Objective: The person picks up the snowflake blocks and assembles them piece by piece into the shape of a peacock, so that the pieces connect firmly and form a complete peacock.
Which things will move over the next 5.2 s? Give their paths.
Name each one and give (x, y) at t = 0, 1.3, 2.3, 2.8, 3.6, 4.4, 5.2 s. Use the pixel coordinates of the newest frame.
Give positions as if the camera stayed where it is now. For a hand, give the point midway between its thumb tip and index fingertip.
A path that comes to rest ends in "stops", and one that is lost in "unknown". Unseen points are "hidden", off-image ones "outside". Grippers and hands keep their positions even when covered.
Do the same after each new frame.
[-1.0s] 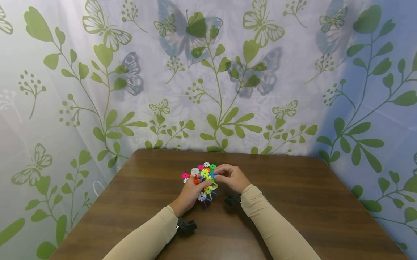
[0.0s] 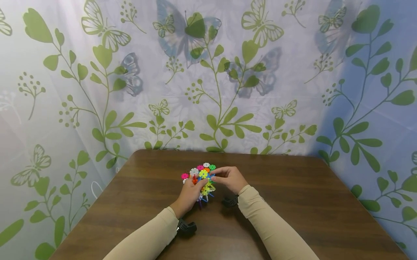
green snowflake block: (212, 168) (212, 168) (216, 175) (219, 173) (220, 174) (211, 166) (208, 171)
left hand: (210, 179) (199, 169) (199, 170) (200, 170) (200, 171) (204, 170) (206, 173)
right hand: (214, 177) (221, 169) (217, 171) (220, 173) (222, 175) (216, 166) (212, 171)

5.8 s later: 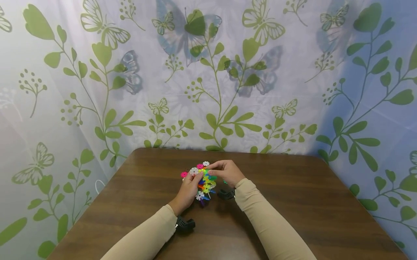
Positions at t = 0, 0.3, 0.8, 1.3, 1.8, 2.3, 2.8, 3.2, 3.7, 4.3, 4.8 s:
multicolored snowflake block assembly: (203, 183) (203, 183) (200, 178) (201, 177) (202, 179) (202, 180) (203, 182) (205, 187) (206, 189) stops
green snowflake block: (206, 170) (206, 169) (200, 163) hidden hidden hidden hidden hidden hidden hidden hidden
green snowflake block: (226, 181) (226, 181) (226, 181) (227, 181) (225, 182) (225, 183) (222, 174) (217, 170) (214, 174) stops
left hand: (206, 172) (205, 171) (200, 167) (201, 168) (203, 169) (204, 169) (204, 173) (208, 178) (212, 180) stops
right hand: (210, 171) (212, 167) (226, 170) (230, 183) (228, 183) (227, 183) (225, 174) (221, 170) (218, 174) stops

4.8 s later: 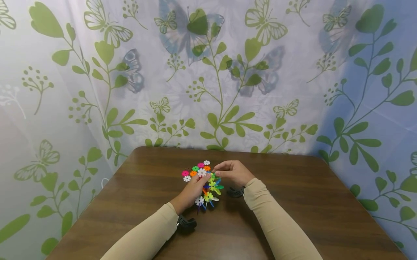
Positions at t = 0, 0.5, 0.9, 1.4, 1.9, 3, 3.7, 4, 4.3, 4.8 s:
multicolored snowflake block assembly: (207, 189) (203, 186) (202, 185) (201, 182) (196, 178) (202, 173) (205, 173) stops
left hand: (213, 178) (208, 174) (207, 172) (201, 167) (194, 163) (200, 164) (205, 166) stops
right hand: (219, 172) (220, 167) (218, 198) (204, 200) (202, 194) (209, 185) stops

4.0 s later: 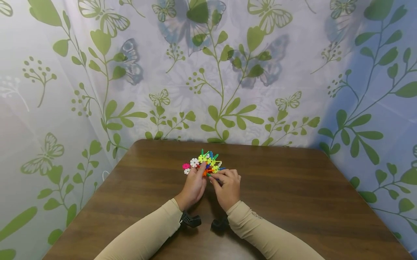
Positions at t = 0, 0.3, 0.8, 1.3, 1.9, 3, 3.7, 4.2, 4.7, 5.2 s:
right hand: (212, 177) (213, 177) (212, 177) (212, 177) (213, 176) (214, 174) (225, 165) (219, 172) stops

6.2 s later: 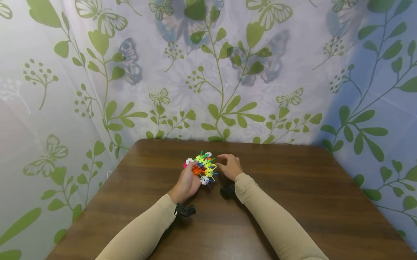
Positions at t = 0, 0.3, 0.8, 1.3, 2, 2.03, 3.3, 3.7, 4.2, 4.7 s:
multicolored snowflake block assembly: (202, 169) (202, 169) (205, 173) (210, 176) (212, 180) stops
white snowflake block: (208, 154) (209, 154) (215, 157) (223, 158) (216, 160) (216, 160) (214, 160) stops
left hand: (202, 160) (203, 161) (207, 163) (212, 166) (214, 167) (214, 167) (216, 169) stops

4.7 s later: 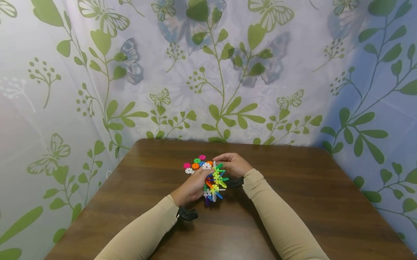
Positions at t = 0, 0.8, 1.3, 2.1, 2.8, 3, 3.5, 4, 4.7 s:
multicolored snowflake block assembly: (212, 182) (203, 173) (204, 172) (213, 178) (215, 181) stops
white snowflake block: (214, 164) (200, 156) (201, 156) (215, 160) hidden hidden hidden hidden hidden
orange snowflake block: (210, 163) (214, 166) (216, 167) (224, 152) (216, 162) (215, 162) (215, 164) stops
left hand: (218, 170) (204, 161) (205, 162) (214, 167) stops
right hand: (219, 163) (215, 166) (217, 169) (228, 152) (220, 160) (220, 161) (218, 162) stops

